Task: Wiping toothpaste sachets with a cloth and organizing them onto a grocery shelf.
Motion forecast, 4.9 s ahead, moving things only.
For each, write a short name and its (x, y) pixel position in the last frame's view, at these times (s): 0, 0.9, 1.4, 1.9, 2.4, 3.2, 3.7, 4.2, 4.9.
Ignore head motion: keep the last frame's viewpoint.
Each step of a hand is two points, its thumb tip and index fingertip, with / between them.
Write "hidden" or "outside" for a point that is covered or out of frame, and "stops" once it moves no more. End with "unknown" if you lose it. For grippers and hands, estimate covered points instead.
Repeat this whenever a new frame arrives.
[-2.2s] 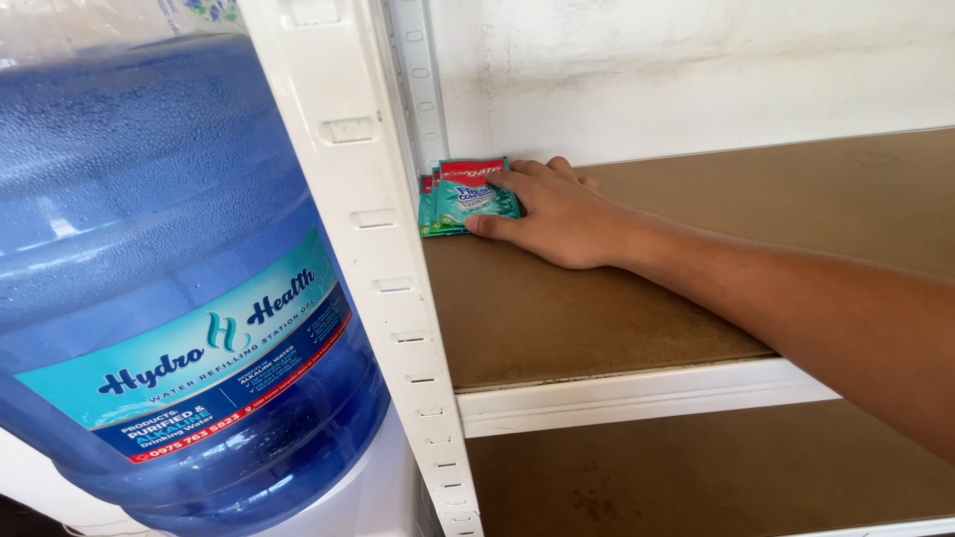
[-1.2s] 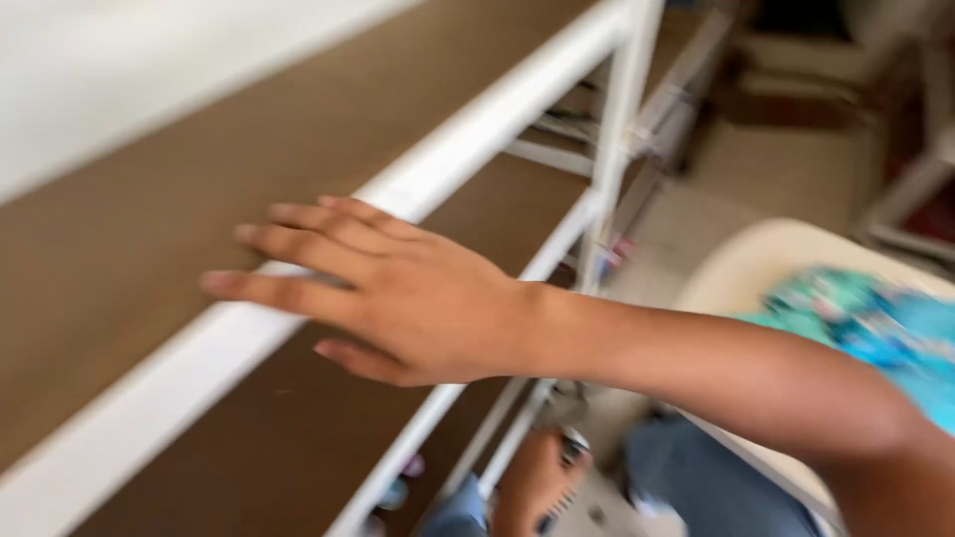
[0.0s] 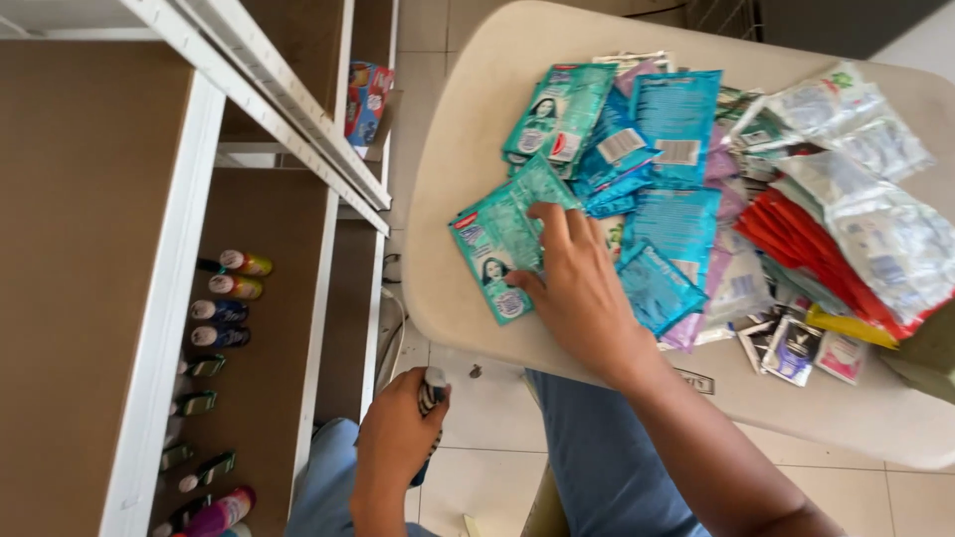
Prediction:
striped navy and white cloth: (430, 406) (369, 406) (389, 387) (403, 372) (408, 372) (391, 366) stops
green Colgate toothpaste sachet: (500, 258) (406, 366) (426, 358) (436, 340) (422, 354) (432, 343) (414, 348) (437, 347) hidden
left hand: (443, 391)/(425, 379) (334, 389)/(334, 363) (409, 391)/(362, 356) (448, 383)/(393, 338) (452, 380)/(399, 341) (403, 389)/(369, 358) (443, 376)/(393, 345) (434, 377)/(380, 348) (442, 383)/(400, 342)
right hand: (512, 278)/(529, 210) (424, 369)/(391, 350) (445, 351)/(405, 361) (453, 330)/(415, 335) (434, 359)/(385, 327) (452, 335)/(407, 322) (430, 357)/(378, 324) (444, 355)/(402, 332) (455, 348)/(436, 356)

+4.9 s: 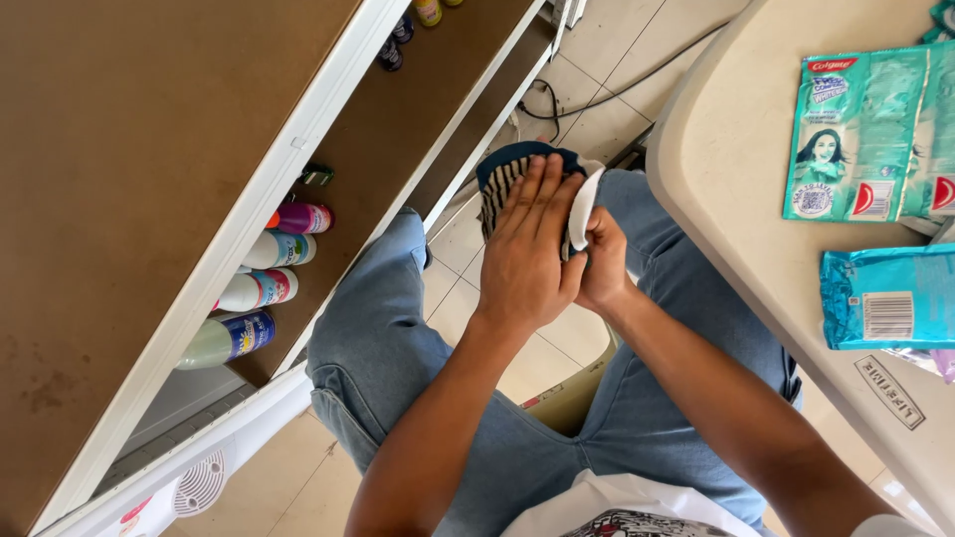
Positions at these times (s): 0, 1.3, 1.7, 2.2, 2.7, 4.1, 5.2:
green Colgate toothpaste sachet: hidden (579, 198) (592, 207) (589, 210) (595, 222) (595, 218) (532, 157)
left hand: (577, 247)/(563, 178) (576, 249)/(569, 183) (584, 250)/(579, 182) (576, 233)/(561, 169) (561, 238)/(570, 168) (555, 241)/(570, 165) (550, 249)/(588, 195)
right hand: (579, 219)/(556, 215) (617, 217)/(566, 194) (606, 224)/(558, 189) (594, 227)/(554, 201) (600, 225)/(557, 193) (604, 214)/(562, 191) (639, 168)/(538, 166)

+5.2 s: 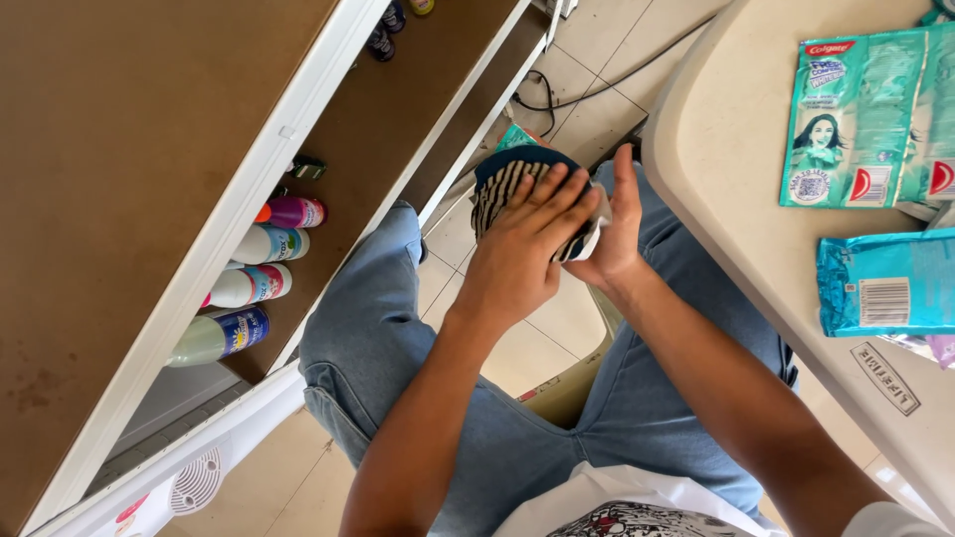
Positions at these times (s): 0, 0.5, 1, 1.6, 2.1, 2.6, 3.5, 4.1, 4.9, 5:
striped navy and white cloth: (533, 198) (520, 195) (530, 199) (525, 196) (513, 192) (520, 197) (500, 198) (515, 201) (523, 187) (513, 179)
green Colgate toothpaste sachet: (522, 143) (559, 178) (515, 141) (503, 140) (581, 212) (547, 161) (551, 172) (549, 165) (548, 165) (564, 213)
left hand: (543, 237)/(580, 181) (541, 241)/(586, 192) (545, 239)/(588, 190) (540, 238)/(588, 193) (539, 236)/(585, 196) (532, 242)/(577, 194) (534, 236)/(567, 209) (544, 240)/(569, 182) (550, 226)/(556, 161) (541, 222)/(542, 151)
right hand: (632, 152)/(529, 152) (643, 147)/(527, 147) (646, 157)/(521, 158) (648, 163)/(521, 163) (648, 161)/(520, 162) (650, 152)/(523, 151) (625, 144)/(527, 141) (616, 153)/(534, 155) (595, 172)/(539, 167) (588, 184)/(539, 170)

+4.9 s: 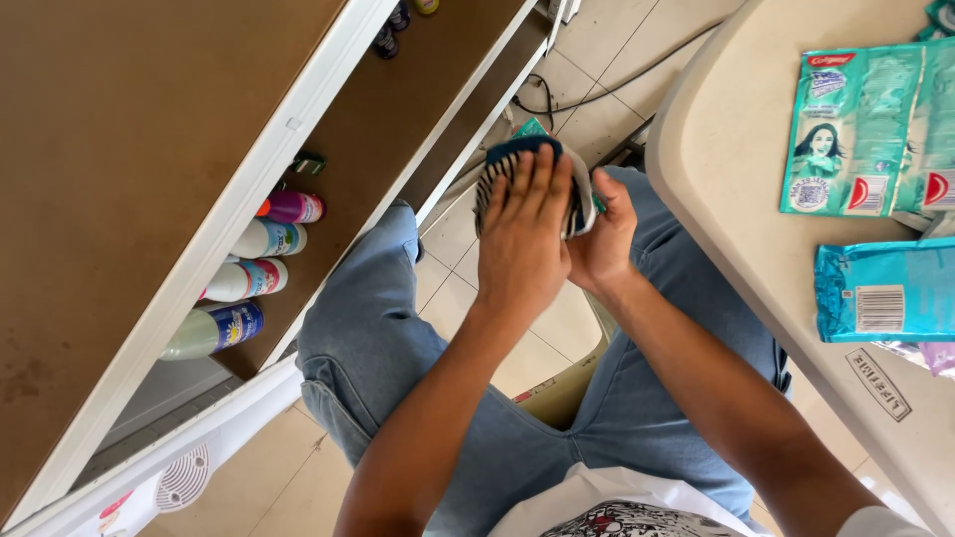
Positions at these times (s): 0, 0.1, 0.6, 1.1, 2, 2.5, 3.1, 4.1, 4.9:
striped navy and white cloth: (533, 185) (523, 177) (533, 184) (525, 170) (533, 182) (539, 201) (550, 198) (539, 187) (537, 198)
green Colgate toothpaste sachet: (558, 164) (572, 212) (585, 224) (576, 218) (539, 134) (536, 156) (549, 145) (527, 130) (559, 140)
left hand: (559, 225)/(567, 159) (549, 221)/(553, 150) (550, 216)/(549, 143) (545, 216)/(545, 139) (555, 229)/(570, 163) (558, 230)/(571, 169) (548, 235)/(587, 175) (542, 225)/(588, 177) (547, 242)/(585, 195)
right hand: (605, 172)/(548, 166) (597, 184)/(548, 169) (593, 201)/(551, 181) (590, 206)/(553, 182) (613, 167)/(557, 164) (620, 164)/(555, 168) (636, 142)/(561, 155) (636, 138)/(533, 150) (626, 132)/(553, 139)

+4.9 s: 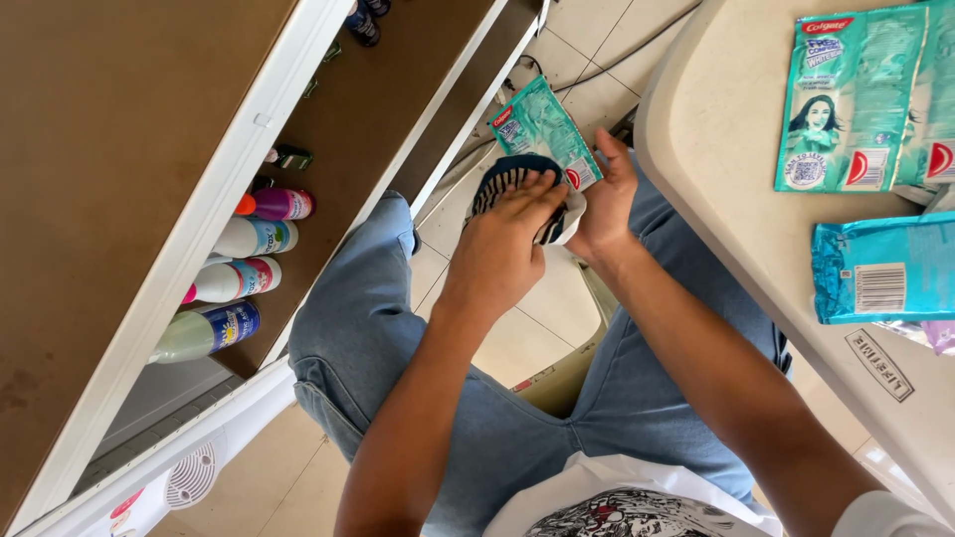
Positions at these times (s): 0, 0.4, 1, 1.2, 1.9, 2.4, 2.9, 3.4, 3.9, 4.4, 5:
striped navy and white cloth: (524, 197) (538, 213) (537, 215) (535, 210) (507, 188) (485, 171) (484, 170) (469, 140) (528, 166) (520, 177) (536, 204)
green Colgate toothpaste sachet: (545, 137) (552, 127) (549, 134) (548, 129) (520, 144) (533, 170) (533, 174) (532, 219) (520, 113) (529, 122) (539, 133)
left hand: (535, 241)/(571, 192) (553, 245)/(566, 191) (552, 241)/(555, 183) (555, 240)/(554, 187) (522, 215)/(514, 152) (512, 206)/(496, 142) (514, 200)/(494, 135) (537, 164)/(511, 100) (593, 200)/(579, 135) (574, 179)/(526, 119) (569, 208)/(555, 174)
right hand: (611, 127)/(538, 136) (593, 152)/(555, 144) (592, 159)/(551, 147) (589, 163)/(545, 147) (569, 196)/(523, 166) (570, 200)/(518, 167) (561, 201)/(519, 178) (558, 207)/(500, 182) (631, 130)/(536, 144) (601, 144)/(518, 141) (635, 124)/(532, 138)

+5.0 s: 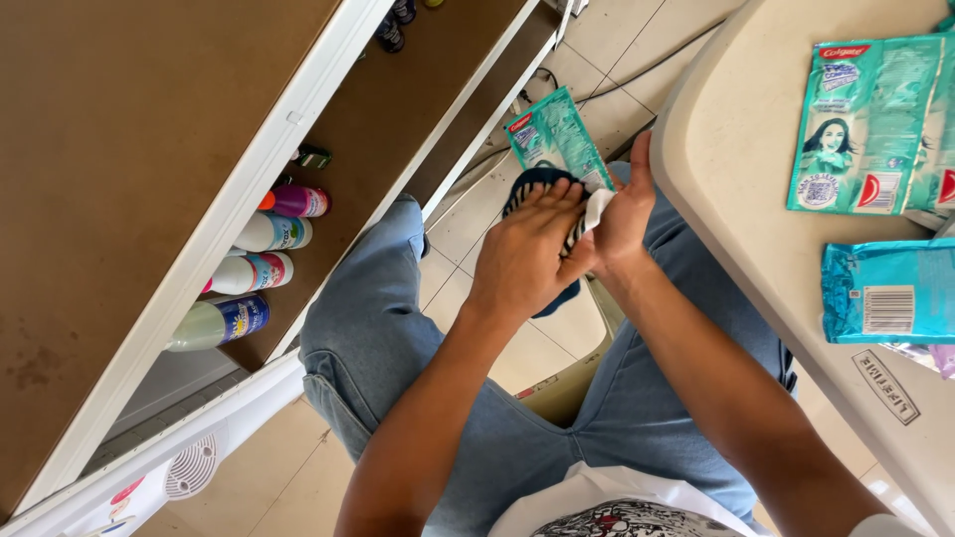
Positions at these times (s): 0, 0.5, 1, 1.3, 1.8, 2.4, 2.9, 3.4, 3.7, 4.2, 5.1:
striped navy and white cloth: (552, 216) (513, 183) (507, 168) (541, 207) (570, 233) (512, 168) (508, 169) (495, 182) (486, 171) (486, 210) (482, 232)
green Colgate toothpaste sachet: (558, 146) (558, 160) (567, 173) (556, 153) (567, 152) (559, 174) (560, 204) (562, 234) (522, 243) (541, 189) (546, 208)
left hand: (585, 221)/(572, 188) (573, 214)/(556, 183) (554, 206)/(540, 163) (580, 236)/(570, 204) (596, 244)/(580, 216) (565, 190)/(540, 139) (572, 182)/(555, 129) (565, 179)/(547, 131) (494, 146)/(477, 132) (455, 156)/(489, 151) (502, 187)/(499, 180)
right hand: (654, 141)/(551, 151) (648, 148)/(534, 158) (638, 146)/(536, 145) (647, 138)/(554, 160) (642, 147)/(568, 148) (618, 169)/(538, 160) (610, 179)/(524, 169) (601, 185)/(523, 174) (553, 214)/(497, 213) (583, 192)/(534, 176) (570, 204)/(534, 171)

